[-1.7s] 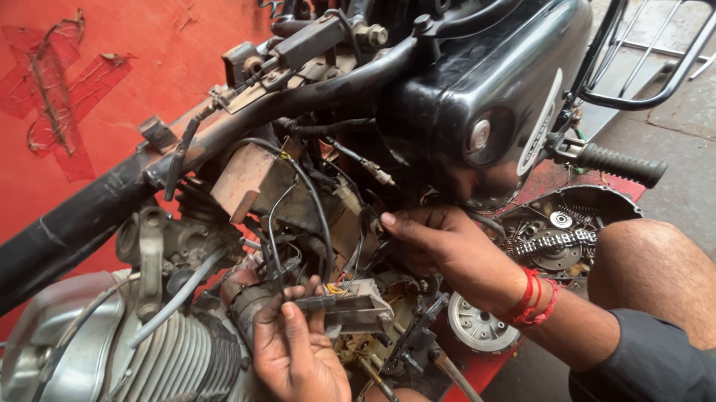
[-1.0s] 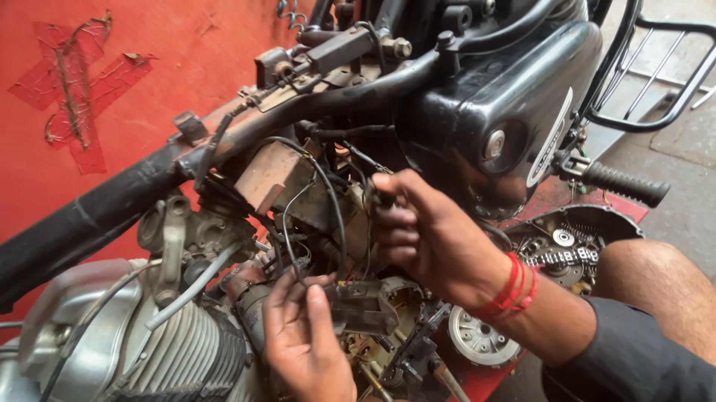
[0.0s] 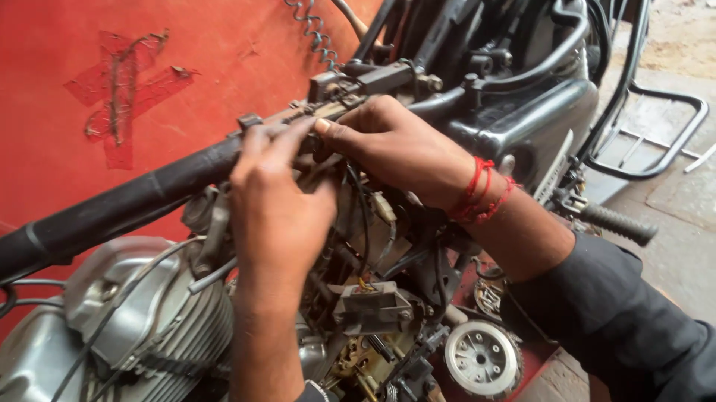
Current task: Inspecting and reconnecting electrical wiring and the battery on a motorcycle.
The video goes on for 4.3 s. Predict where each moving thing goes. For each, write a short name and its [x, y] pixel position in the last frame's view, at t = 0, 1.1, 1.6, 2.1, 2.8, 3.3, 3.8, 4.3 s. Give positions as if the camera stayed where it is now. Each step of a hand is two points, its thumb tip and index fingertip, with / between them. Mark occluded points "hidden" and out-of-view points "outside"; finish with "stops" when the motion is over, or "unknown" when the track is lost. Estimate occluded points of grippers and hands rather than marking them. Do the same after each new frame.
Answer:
grey-black cable with small black plug: hidden [346, 223] [305, 216] [296, 213] [299, 200] [392, 197] [370, 194] [324, 204]
left hand: [331, 171]/[312, 112] [358, 211]/[338, 207] [324, 198]/[293, 208] [316, 195]/[311, 211] [300, 202]/[303, 225] [370, 220]/[357, 209] [366, 201]/[356, 198] [318, 209]/[307, 202]
right hand: [323, 127]/[321, 155] [370, 190]/[364, 182] [358, 188]/[349, 162] [343, 184]/[339, 160] [341, 183]/[338, 169] [360, 185]/[366, 181] [356, 161]/[348, 161] [351, 159]/[341, 141]

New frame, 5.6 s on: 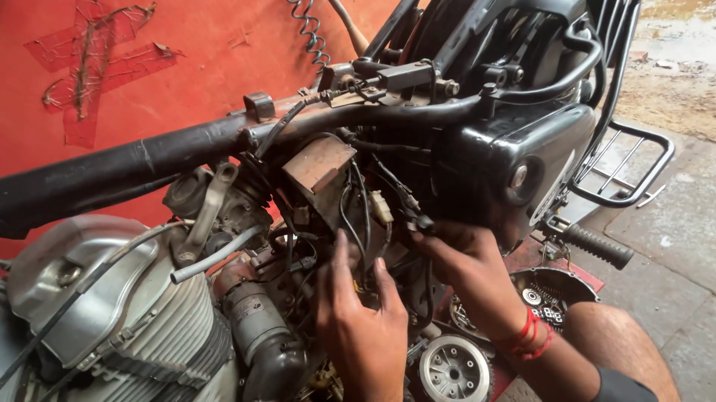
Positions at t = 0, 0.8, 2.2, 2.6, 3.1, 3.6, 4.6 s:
grey finned regulator-rectifier: hidden hidden hidden [415, 314] [405, 294] [412, 290] [412, 290]
left hand: [376, 262]/[343, 231] [393, 253]/[385, 221] [320, 209]/[310, 171] [316, 206]/[304, 186] [315, 200]/[290, 191] [325, 191]/[315, 177] [325, 196]/[324, 169]
right hand: [420, 239]/[409, 238] [425, 241]/[416, 231] [401, 249]/[419, 265] [430, 239]/[426, 263] [455, 228]/[424, 247] [435, 215]/[434, 205] [421, 231]/[422, 201]

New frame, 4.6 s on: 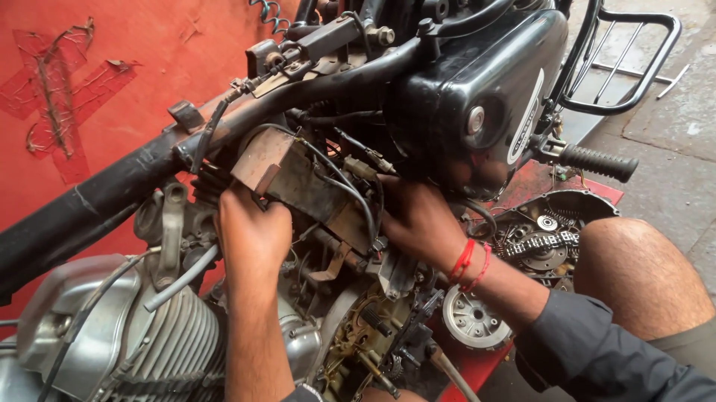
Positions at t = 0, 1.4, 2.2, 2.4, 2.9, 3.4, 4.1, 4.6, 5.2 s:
grey finned regulator-rectifier: [395, 271] [395, 271] [395, 271] [395, 271] [395, 271] [395, 271] [379, 260] [393, 267] [393, 267]
grey-black cable with small black plug: [367, 218] [367, 218] [367, 218] [367, 218] [367, 218] [367, 218] [367, 218] [359, 179] [350, 160]
left hand: [268, 199]/[262, 169] [237, 189]/[209, 167] [239, 200]/[221, 176] [230, 206]/[220, 177] [216, 213]/[210, 192] [217, 208]/[210, 207] [222, 197]/[219, 197] [227, 203]/[216, 219] [239, 222]/[220, 216]
right hand: [379, 211]/[376, 178] [357, 210]/[355, 195] [335, 203]/[345, 195] [333, 203]/[338, 198] [333, 175]/[316, 150] [322, 172]/[307, 148] [352, 229]/[357, 202] [379, 207]/[378, 196] [364, 183]/[363, 170]

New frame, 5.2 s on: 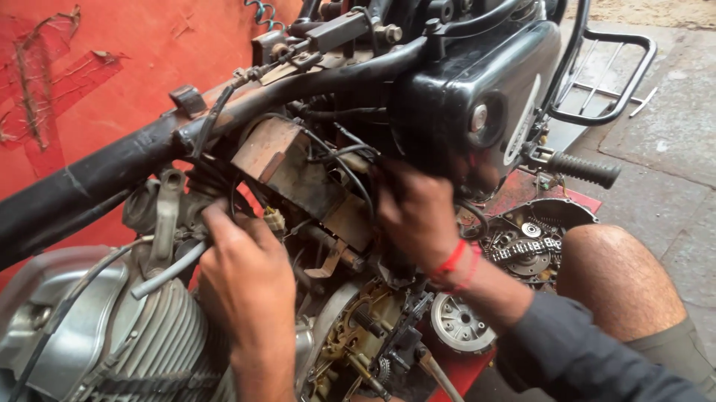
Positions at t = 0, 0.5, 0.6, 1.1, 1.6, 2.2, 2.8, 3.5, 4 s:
grey-black cable with small black plug: [364, 151] [363, 160] [365, 161] [380, 158] [383, 147] [390, 169] [388, 168] [345, 200] [358, 204]
left hand: [251, 212]/[230, 206] [235, 197]/[243, 218] [234, 195]/[241, 214] [251, 191]/[243, 189] [263, 178]/[255, 182] [263, 185]/[257, 183] [263, 178]/[253, 178] [375, 212]/[369, 197] [387, 208]/[366, 212]
right hand: [377, 174]/[376, 162] [378, 174]/[379, 148] [373, 174]/[380, 148] [375, 172]/[388, 173] [383, 168]/[389, 159] [417, 198]/[422, 188] [404, 184]/[402, 169] [401, 198]/[397, 187] [387, 194]/[386, 203]

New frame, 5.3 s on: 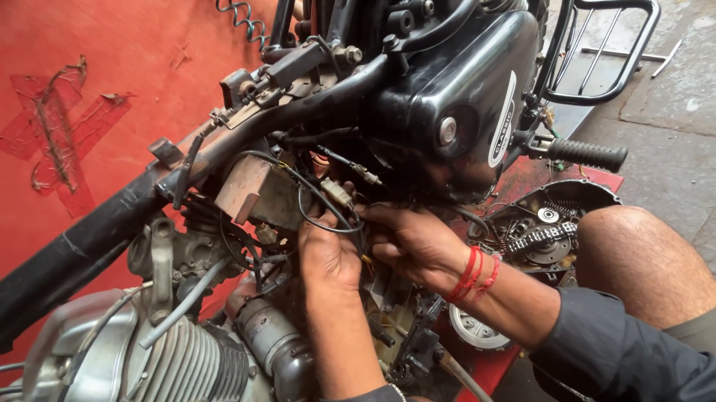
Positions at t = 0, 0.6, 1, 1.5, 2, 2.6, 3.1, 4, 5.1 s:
grey-black cable with small black plug: [336, 229] [344, 219] [344, 228] [352, 238] [363, 224] [360, 223] [357, 222] [369, 229] [349, 235]
thin black wire with black connector: [357, 210] [357, 208] [354, 209] [363, 210] [369, 201] [357, 200] [357, 195] [364, 207] [349, 218]
left hand: [338, 203]/[332, 181] [320, 194]/[334, 181] [327, 188]/[336, 178] [339, 206]/[339, 190] [359, 214]/[355, 198] [350, 203]/[344, 189] [337, 188]/[340, 185] [377, 229]/[363, 228] [346, 244]/[340, 237]
right hand: [365, 210]/[366, 217] [357, 204]/[361, 218] [357, 207]/[363, 225] [371, 216]/[385, 242] [383, 213]/[391, 231] [367, 202]/[371, 220] [365, 205]/[358, 219] [369, 199]/[383, 217] [363, 237]/[354, 240]

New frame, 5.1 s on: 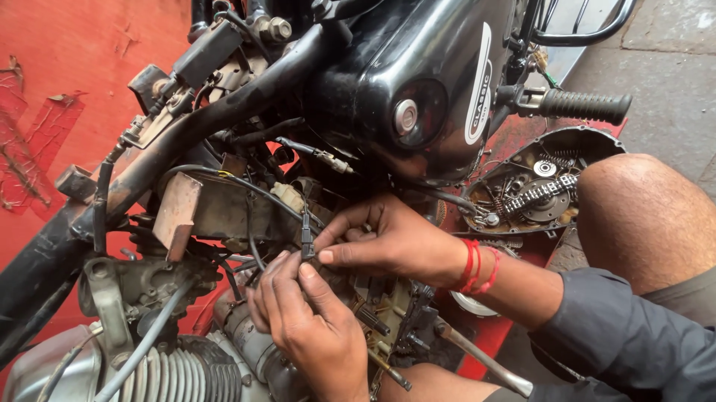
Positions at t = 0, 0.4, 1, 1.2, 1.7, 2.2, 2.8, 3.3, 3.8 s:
grey-black cable with small black plug: [307, 256] [304, 248] [325, 241] [328, 238] [338, 222] [328, 232] stops
thin black wire with black connector: [307, 231] [302, 229] [318, 217] [320, 213] [341, 224] [344, 231] [344, 234] [340, 229] [342, 235]
left hand: [305, 265]/[299, 256] [310, 257]/[288, 229] [324, 252]/[309, 226] [322, 247]/[313, 226] [312, 244]/[330, 205] [305, 247]/[326, 212] [308, 250]/[331, 217] [304, 248]/[325, 218] [313, 239]/[333, 215]
right hand: [325, 254]/[318, 254] [322, 247]/[315, 249] [334, 234]/[332, 241] [339, 227]/[335, 231] [347, 248]/[347, 241] [347, 246]/[351, 227] [346, 249]/[356, 234] [345, 255]/[347, 223] [344, 247]/[352, 254]

